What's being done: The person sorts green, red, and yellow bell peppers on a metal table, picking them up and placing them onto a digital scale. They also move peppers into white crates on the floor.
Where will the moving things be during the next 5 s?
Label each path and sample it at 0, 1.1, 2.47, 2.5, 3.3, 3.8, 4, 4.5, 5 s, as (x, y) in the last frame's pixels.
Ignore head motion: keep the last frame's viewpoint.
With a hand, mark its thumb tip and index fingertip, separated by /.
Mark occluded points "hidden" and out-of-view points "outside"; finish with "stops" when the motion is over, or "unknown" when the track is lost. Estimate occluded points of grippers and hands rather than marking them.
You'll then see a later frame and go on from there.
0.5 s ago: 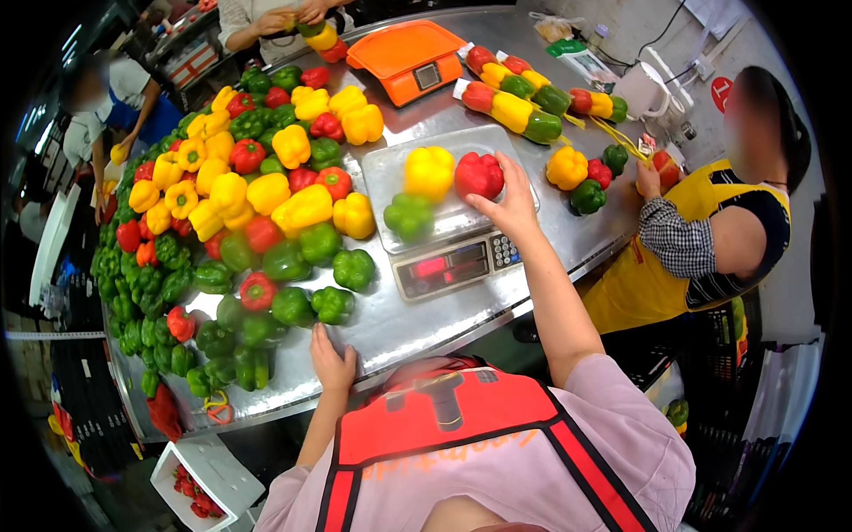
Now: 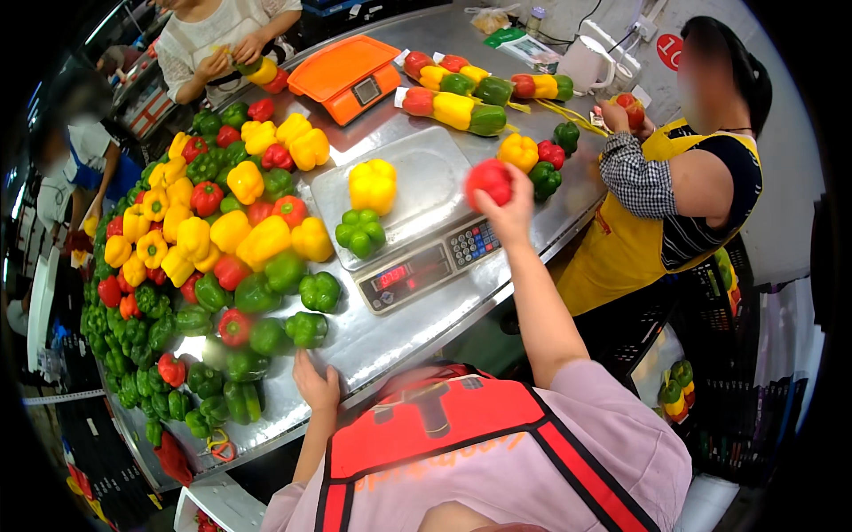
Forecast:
red bell pepper: (489, 184) (522, 226) stops
yellow bell pepper: (373, 186) (476, 146) (488, 195) stops
green bell pepper: (361, 233) (361, 233) (487, 149) (486, 149) (473, 166) stops
yellow bell pepper: (311, 239) (311, 239) (311, 239) (311, 239) (313, 243) (299, 286) (385, 208) (429, 186) (429, 186)
green bell pepper: (319, 291) (319, 291) (319, 291) (319, 291) (319, 291) (319, 291) (319, 291) (340, 318) (306, 300)
right hand: (478, 194)/(504, 165) (470, 154)/(496, 130) (481, 157)/(498, 130) (479, 159)/(495, 132) (321, 249)/(304, 220) (316, 304)/(299, 260) (389, 228)/(395, 178) (369, 327)/(344, 306) (322, 317)/(298, 304)

